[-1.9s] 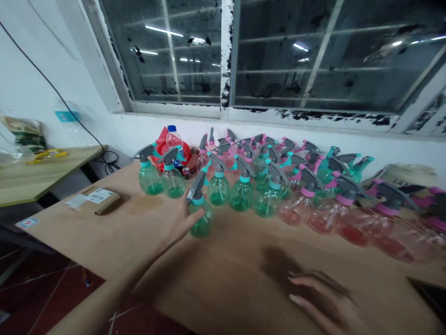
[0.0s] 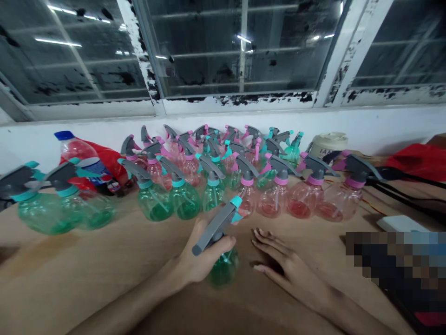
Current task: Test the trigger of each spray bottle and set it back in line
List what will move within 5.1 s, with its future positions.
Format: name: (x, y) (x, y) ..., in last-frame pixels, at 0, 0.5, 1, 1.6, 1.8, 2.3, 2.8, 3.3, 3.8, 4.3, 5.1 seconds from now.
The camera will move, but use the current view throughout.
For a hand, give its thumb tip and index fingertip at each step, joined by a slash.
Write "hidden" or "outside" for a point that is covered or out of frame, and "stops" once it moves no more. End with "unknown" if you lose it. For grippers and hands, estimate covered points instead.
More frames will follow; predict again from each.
left hand: (232, 237)/(237, 231) (229, 232)/(233, 226) (231, 228)/(232, 215) (226, 233)/(231, 227) (227, 231)/(230, 224) (227, 230)/(232, 228) (229, 231)/(231, 228) (226, 233)/(228, 228) (227, 230)/(228, 225) stops

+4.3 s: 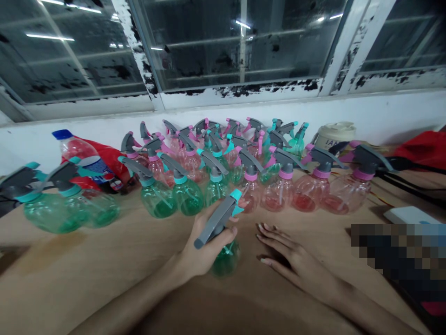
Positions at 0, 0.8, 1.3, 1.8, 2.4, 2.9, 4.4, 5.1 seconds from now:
green spray bottle: (223, 245) (224, 244) (224, 245) (225, 246) (226, 247) (224, 251) (115, 216) (123, 202)
green spray bottle: (156, 192) (156, 192) (156, 192) (156, 192) (156, 192) (156, 192) (143, 200) (150, 199)
right hand: (267, 262)/(257, 236) (267, 262)/(257, 236) (267, 262)/(257, 235) (266, 262)/(256, 235) (266, 262)/(256, 236) (266, 263)/(256, 236) (150, 215)/(163, 191) (141, 203)/(156, 182)

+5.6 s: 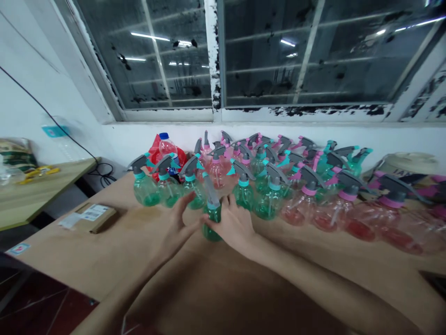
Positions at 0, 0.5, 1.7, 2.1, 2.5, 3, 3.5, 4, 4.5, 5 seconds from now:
green spray bottle: (214, 221) (252, 244) (291, 228) (293, 232) (291, 232) (293, 232) stops
left hand: (204, 216)/(195, 193) (254, 222)/(248, 202) (295, 213)/(304, 201) (295, 218)/(302, 215) (293, 216)/(302, 201) (297, 217)/(305, 200) (294, 220)/(297, 215) (296, 218)/(297, 211) (299, 219)/(301, 207) (296, 222)/(299, 217)
right hand: (205, 215)/(220, 205) (240, 263)/(257, 232) (310, 271)/(299, 243) unknown

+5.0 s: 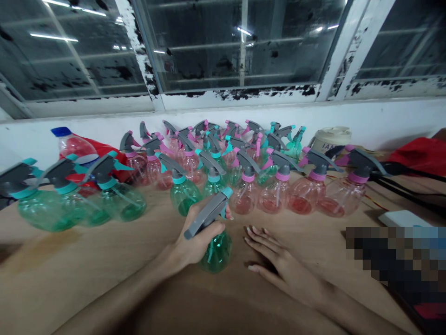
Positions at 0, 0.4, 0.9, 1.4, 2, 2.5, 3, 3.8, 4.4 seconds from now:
left hand: (223, 224)/(228, 216) (221, 220)/(228, 212) (226, 218)/(230, 201) (225, 220)/(228, 213) (226, 219)/(229, 209) (227, 220)/(230, 207) (226, 222)/(228, 215) (224, 220)/(229, 212) (228, 219)/(234, 202)

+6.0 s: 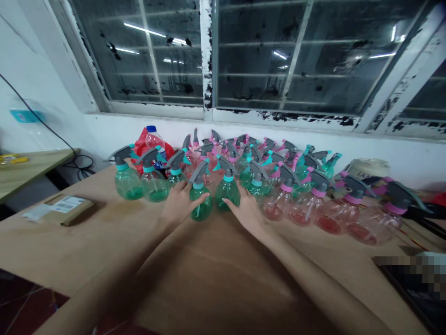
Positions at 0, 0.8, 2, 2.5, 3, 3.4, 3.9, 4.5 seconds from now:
green spray bottle: (199, 200) (203, 186) (204, 181) stops
green spray bottle: (227, 188) (227, 194) (241, 226) (259, 228) stops
right hand: (226, 198)/(235, 180) (219, 198)/(233, 185) (263, 268)/(266, 234) (281, 274)/(275, 239) (282, 271)/(275, 239) stops

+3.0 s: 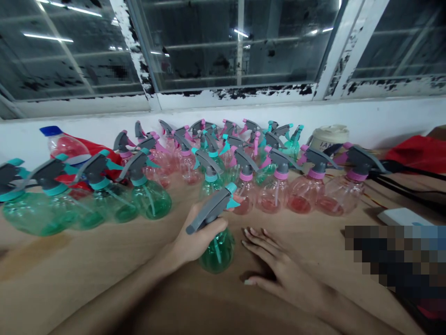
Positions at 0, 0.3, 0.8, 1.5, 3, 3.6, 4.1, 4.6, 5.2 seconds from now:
left hand: (225, 219)/(227, 221) (225, 217)/(229, 217) (228, 218)/(232, 211) (223, 217)/(226, 215) unknown

